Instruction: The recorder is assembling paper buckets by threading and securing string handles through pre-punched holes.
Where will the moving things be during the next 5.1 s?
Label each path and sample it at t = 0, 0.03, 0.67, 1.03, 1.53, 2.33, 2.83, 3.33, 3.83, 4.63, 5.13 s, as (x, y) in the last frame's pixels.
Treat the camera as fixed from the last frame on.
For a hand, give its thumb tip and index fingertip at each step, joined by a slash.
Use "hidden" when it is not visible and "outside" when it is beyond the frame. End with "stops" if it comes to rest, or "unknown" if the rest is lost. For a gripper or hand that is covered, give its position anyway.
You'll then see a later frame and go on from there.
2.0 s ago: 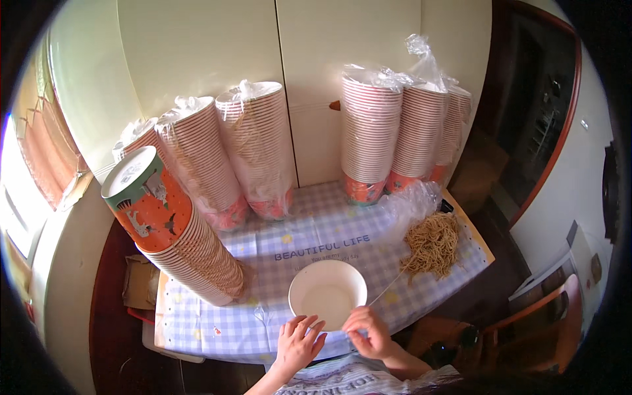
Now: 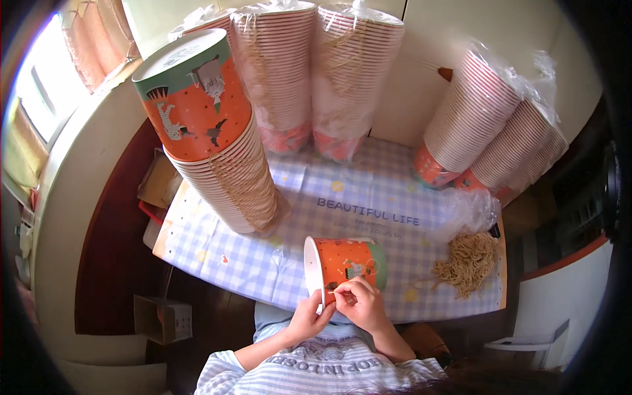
orange and green paper bucket: (344, 267) (343, 267) (344, 266) (344, 266) (343, 267) (308, 265) stops
tan string handle: (363, 272) (363, 272) (366, 270) (367, 271) (356, 274) (351, 282) (348, 287) (361, 293) (365, 294) (351, 286) (360, 286)
left hand: (334, 305)/(333, 295) (333, 306)/(332, 295) (330, 308)/(328, 290) (318, 298)/(326, 289) (321, 295)/(325, 292) (339, 288)/(339, 285) (346, 287)/(346, 288) (351, 291)/(350, 287) (345, 287)/(348, 282) (341, 286)/(342, 282) (358, 283)/(360, 278)
right hand: (336, 294)/(340, 289) (336, 294)/(340, 289) (335, 297)/(340, 291) (334, 297)/(338, 292) (331, 297)/(338, 292) (341, 292)/(353, 278) (344, 292)/(351, 285) (363, 303)/(369, 295) (382, 304)/(381, 300) (416, 261)/(419, 253) (352, 298)/(352, 289)

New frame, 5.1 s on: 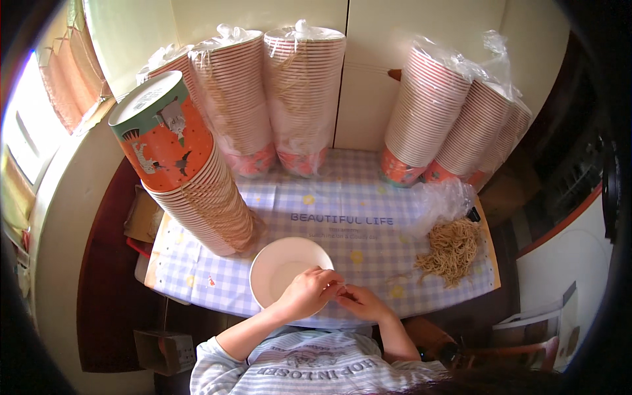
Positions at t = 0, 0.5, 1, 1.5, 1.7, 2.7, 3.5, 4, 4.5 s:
left hand: (337, 286)/(338, 281) (339, 289)/(340, 285) (336, 286)/(335, 284) (334, 286)/(334, 282) (334, 287)/(332, 283) (331, 289)/(325, 281) (330, 286)/(331, 280) (340, 291)/(339, 286) (338, 291)/(337, 283)
right hand: (338, 303)/(337, 294) (346, 287)/(348, 284) (350, 287)/(350, 284) (341, 293)/(346, 288) (341, 292)/(344, 287) (331, 293)/(338, 281) (347, 292)/(349, 287) (346, 294)/(353, 286) (348, 288)/(349, 284)

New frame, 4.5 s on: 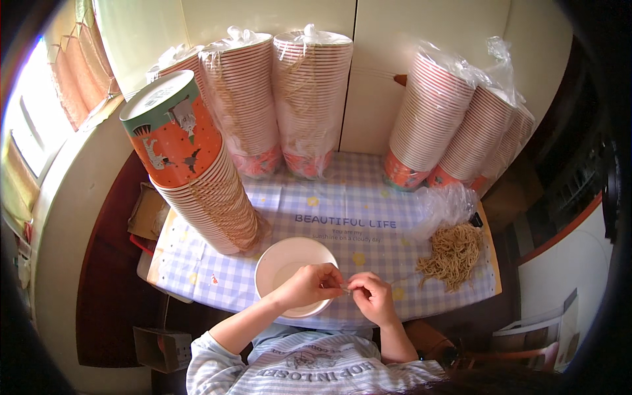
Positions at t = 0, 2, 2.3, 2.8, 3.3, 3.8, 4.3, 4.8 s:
left hand: (340, 292)/(339, 284) (326, 298)/(325, 292) (324, 298)/(328, 290) (327, 298)/(334, 288) (328, 297)/(327, 286) (328, 297)/(329, 288) (330, 294)/(329, 290) (326, 297)/(323, 289)
right hand: (349, 289)/(351, 285) (334, 293)/(346, 283) stops

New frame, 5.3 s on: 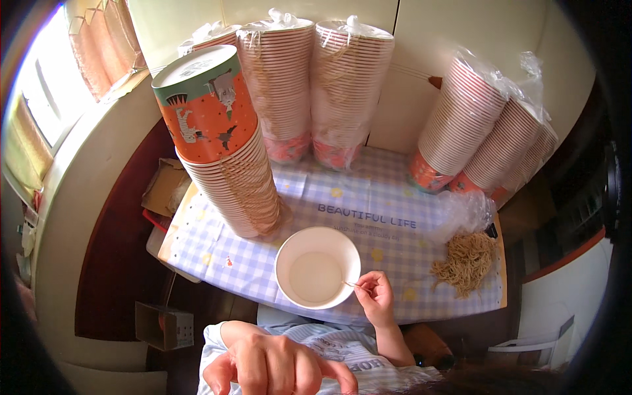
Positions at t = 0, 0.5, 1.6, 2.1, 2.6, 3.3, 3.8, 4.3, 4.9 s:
left hand: (195, 394)/outside outside (348, 284)/(349, 280) (349, 287)/(353, 280) (347, 291)/(354, 281) (346, 291)/(349, 286) stops

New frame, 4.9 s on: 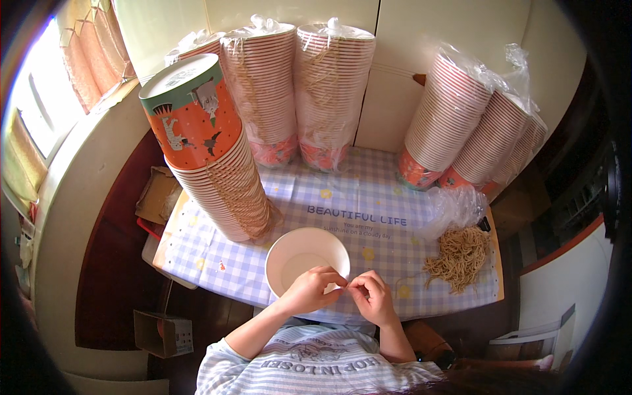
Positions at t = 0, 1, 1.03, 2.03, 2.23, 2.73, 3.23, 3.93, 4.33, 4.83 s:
orange and green paper bucket: (307, 266) (305, 265) (304, 265) (305, 265) (308, 265) (305, 248) (311, 242) (311, 242) (314, 245) (306, 245)
tan string handle: (347, 287) (348, 287) (348, 287) (344, 289) (345, 288) (337, 293) (324, 290) (324, 288) (333, 299) (334, 301)
left hand: (341, 292)/(345, 287) (342, 288)/(342, 283) (342, 288)/(342, 283) (340, 282)/(339, 278) (340, 286)/(338, 279) (298, 289)/(300, 284) (324, 307)/(324, 301) (330, 309)/(329, 308) (345, 323)/(343, 322) (345, 325)/(343, 323)
right hand: (349, 288)/(353, 285) (349, 291)/(349, 289) (349, 291)/(348, 289) (345, 296)/(343, 295) (345, 294)/(344, 293) (344, 301)/(341, 297) (327, 310)/(324, 306) (326, 299)/(330, 297) (326, 286)/(330, 285) (328, 280)/(333, 281)

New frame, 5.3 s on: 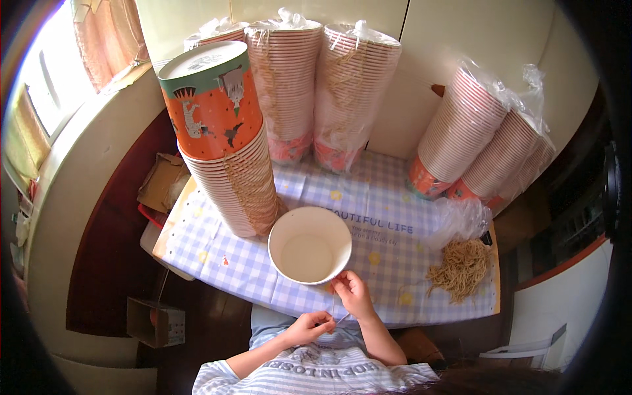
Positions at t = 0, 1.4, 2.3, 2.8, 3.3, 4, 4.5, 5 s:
orange and green paper bucket: (310, 246) (349, 262) (361, 265) (364, 265) (368, 264) (370, 264) (368, 264) (366, 268)
tan string handle: (342, 317) (327, 250) (320, 270) (322, 277) (328, 280) (381, 270) (382, 271) (387, 277)
left hand: (332, 324)/(333, 325) (266, 258)/(268, 252) (283, 270)/(284, 261) (305, 280)/(304, 272) (325, 283)/(324, 277) (334, 283)/(333, 279) (334, 286)/(334, 281) (328, 287)/(326, 281)
right hand: (333, 280)/(334, 280) (392, 277)/(395, 253) (344, 303)/(346, 295) (325, 295)/(333, 272) (347, 287)/(356, 284) (347, 288)/(356, 286) (337, 294)/(347, 281) (340, 284)/(340, 280)

